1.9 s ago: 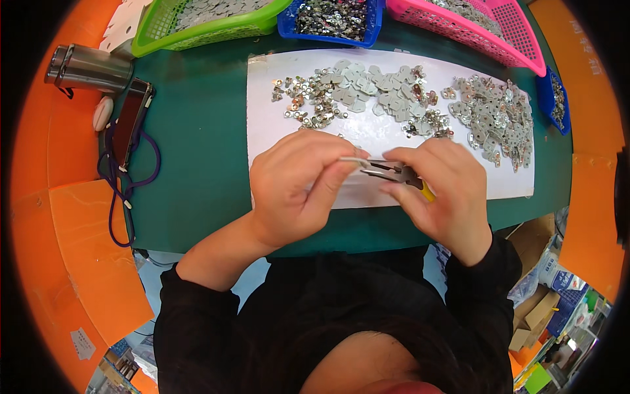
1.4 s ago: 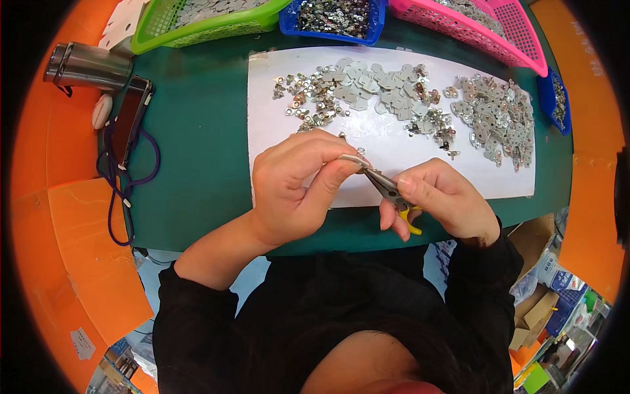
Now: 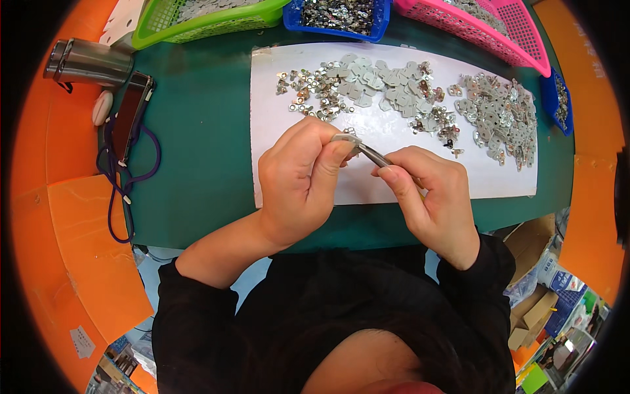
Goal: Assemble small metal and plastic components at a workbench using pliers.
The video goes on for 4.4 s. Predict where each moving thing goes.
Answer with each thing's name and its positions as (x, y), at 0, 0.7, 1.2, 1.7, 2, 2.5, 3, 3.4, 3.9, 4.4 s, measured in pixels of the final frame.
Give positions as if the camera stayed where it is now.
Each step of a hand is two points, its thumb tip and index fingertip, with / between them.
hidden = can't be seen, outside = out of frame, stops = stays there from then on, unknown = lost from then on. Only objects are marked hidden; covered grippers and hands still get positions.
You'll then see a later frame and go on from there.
yellow-handled needle-nose pliers: (386, 165) (383, 168) (514, 143) (421, 110) (418, 108) (428, 128) (472, 144) (436, 140) (439, 135) (439, 142)
grey plate with metal terminals: (345, 140) (346, 144) (498, 129) hidden hidden hidden hidden hidden hidden hidden
small grey plate: hidden hidden hidden hidden hidden (405, 104) (355, 137) (358, 143) (358, 140) (365, 148)
left hand: (343, 140)/(341, 150) (342, 144)/(342, 155) (346, 138)/(358, 120) (320, 112)/(319, 113) (333, 121)/(331, 121) (360, 141)/(360, 123) (354, 140)/(350, 134) (354, 143)/(351, 135) (355, 141)/(351, 132) (363, 155)/(359, 139)
right hand: (385, 169)/(382, 170) (379, 174)/(386, 173) (513, 145)/(514, 149) (410, 121)/(426, 108) (404, 115)/(421, 104) (412, 132)/(415, 119) (452, 150)/(461, 135) (433, 144)/(434, 129) (429, 137)/(438, 123) (419, 140)/(423, 130)

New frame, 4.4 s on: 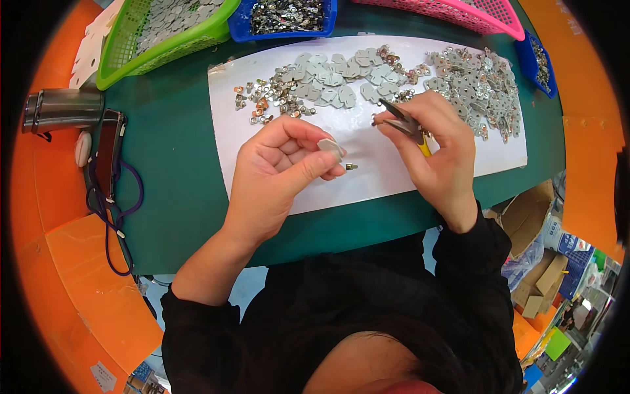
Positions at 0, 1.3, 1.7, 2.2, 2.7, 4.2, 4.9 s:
yellow-handled needle-nose pliers: (411, 128) (386, 159) (381, 156) (391, 168) (374, 194) (386, 177) (381, 181)
small grey plate: (331, 149) (335, 157) (338, 156) (321, 156) (334, 177) (337, 181) (341, 183)
small metal clip: (376, 121) (346, 150) (345, 150) (327, 145) (341, 164) hidden hidden
left hand: (329, 157)/(324, 140) (322, 164)/(331, 143) (324, 161)/(334, 140) (315, 152)/(316, 155) (328, 169)/(324, 173) (328, 172)/(326, 180) (333, 183)/(329, 186)
right hand: (390, 129)/(392, 118) (366, 175)/(372, 140) (357, 174)/(373, 142) (373, 184)/(377, 170) (373, 180)/(377, 225) (386, 188)/(396, 177) (380, 191)/(402, 179)

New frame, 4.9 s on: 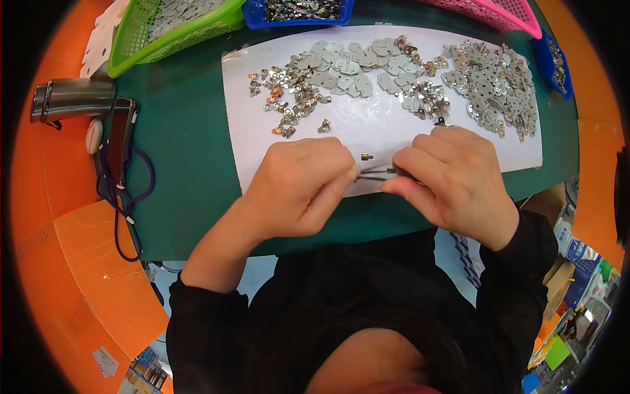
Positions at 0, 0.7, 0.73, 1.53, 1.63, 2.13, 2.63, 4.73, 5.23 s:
yellow-handled needle-nose pliers: (396, 172) (375, 218) (376, 218) (413, 167) (427, 177) (425, 178) (410, 162) (393, 176) (391, 177)
small grey plate: (355, 173) (324, 123) (331, 124) (351, 144) (357, 148) (362, 160) (349, 146) (347, 158) (349, 163)
small metal clip: hidden hidden hidden (355, 133) (361, 138) (357, 136) (353, 134) (351, 145) (352, 151)
left hand: (347, 173)/(343, 176) (303, 117)/(318, 124) (309, 120)/(325, 128) (333, 138)/(355, 147) (333, 140)/(356, 151) (342, 150)/(363, 172) (337, 145)/(349, 151) (343, 157)/(347, 154) (348, 161)/(348, 160)
right hand: (395, 183)/(417, 172) (384, 200)/(375, 189) (383, 199)/(377, 191) (385, 147)/(390, 142) (378, 154)/(384, 147) (358, 158)/(378, 152) (354, 160)/(362, 142) (395, 178)/(400, 209) (391, 179)/(400, 210)

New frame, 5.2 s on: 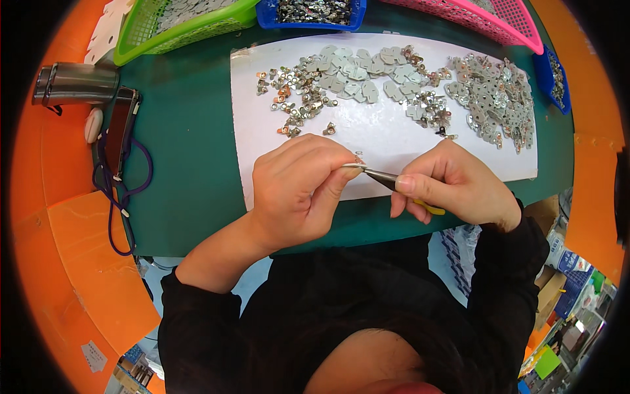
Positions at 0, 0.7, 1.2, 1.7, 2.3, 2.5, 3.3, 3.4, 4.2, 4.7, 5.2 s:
yellow-handled needle-nose pliers: (394, 182) (394, 167) (391, 166) (386, 169) (462, 137) (514, 134) (416, 122) (419, 118) (431, 135) (347, 136) (414, 114)
small grey plate: (354, 165) (344, 151) (340, 148) (338, 148) (437, 106) (494, 115) hidden hidden hidden hidden hidden
small grey plate: hidden hidden hidden hidden hidden hidden (413, 120) (412, 115) (287, 104) (280, 94) (290, 97)
small metal clip: (358, 155) (349, 140) (344, 137) (342, 138) hidden hidden hidden hidden hidden hidden hidden
left hand: (353, 164)/(353, 162) (346, 150)/(346, 153) (340, 150)/(341, 151) (339, 151)/(340, 152) (327, 142)/(338, 122) (322, 137)/(332, 107) (309, 119)/(327, 107) (317, 124)/(333, 110) (282, 108)/(290, 91) (262, 93)/(267, 73) (275, 95)/(280, 76)
right hand: (395, 184)/(401, 215) (388, 178)/(394, 171) (381, 177)/(390, 170) (377, 180)/(387, 172) (454, 140)/(462, 140) (507, 132)/(514, 137) (426, 128)/(426, 111) (428, 122)/(425, 107) (402, 143)/(401, 130) (359, 140)/(351, 124) (404, 120)/(404, 105)

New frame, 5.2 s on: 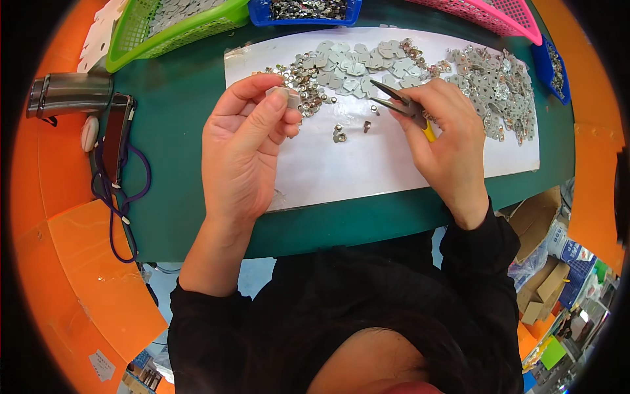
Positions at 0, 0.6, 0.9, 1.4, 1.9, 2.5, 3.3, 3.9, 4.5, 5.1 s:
yellow-handled needle-nose pliers: (413, 109) (398, 160) (408, 138) (398, 135) (416, 144) (418, 177) (405, 153) (401, 159) (398, 159) (398, 153)
small grey plate: (286, 98) (308, 109) (352, 138) (349, 136) (352, 152) (362, 165) (341, 149) (349, 160) (353, 167) (344, 149)
small metal clip: (367, 126) (380, 151) (368, 137) (364, 134) (365, 147) (363, 155) (343, 143) (352, 154) (356, 162) hidden
left hand: (271, 96)/(275, 76) (299, 113)/(298, 94) (336, 138)/(331, 135) (328, 133)/(329, 130) (328, 137)/(337, 137) (340, 145)/(351, 156) (330, 155)/(320, 145) (344, 162)/(336, 154) (348, 170)/(339, 161) (345, 149)/(354, 136)
right hand: (404, 115)/(404, 101) (401, 154)/(391, 141) (387, 134)/(390, 124) (378, 130)/(380, 118) (375, 153)/(371, 142) (361, 153)/(369, 149) (409, 148)/(384, 108) (417, 149)/(389, 113) (418, 149)/(389, 118) (414, 152)/(387, 120)

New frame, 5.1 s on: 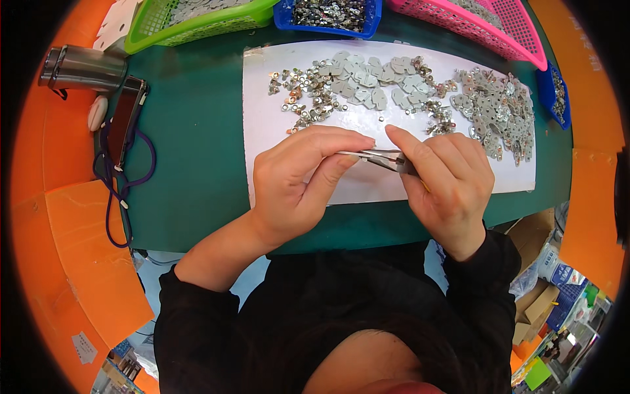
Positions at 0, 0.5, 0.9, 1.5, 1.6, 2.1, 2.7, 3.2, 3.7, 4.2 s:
yellow-handled needle-nose pliers: (402, 163) (403, 185) (398, 184) (387, 166) (384, 166) (377, 165) (455, 160) (437, 131) (428, 114) (422, 118)
small grey plate: (351, 154) (356, 166) (355, 166) (341, 151) (339, 150) (333, 145) (315, 126) (340, 139) (353, 144) (362, 156)
small metal clip: hidden hidden hidden hidden hidden hidden (320, 128) (342, 138) (360, 148) (370, 160)
left hand: (352, 154)/(362, 142) (357, 163)/(362, 156) (351, 168)/(355, 164) (341, 148)/(341, 151) (340, 148)/(340, 151) (335, 145)/(336, 150) (299, 125)/(300, 122) (326, 129)/(325, 121) (347, 145)/(345, 125) (357, 162)/(356, 139)
right hand: (416, 163)/(394, 130) (392, 208)/(381, 201) (388, 204)/(379, 197) (377, 172)/(376, 154) (372, 175)/(372, 156) (367, 171)/(368, 157) (440, 153)/(444, 143) (433, 132)/(441, 121) (421, 116)/(430, 105) (413, 122)/(420, 111)

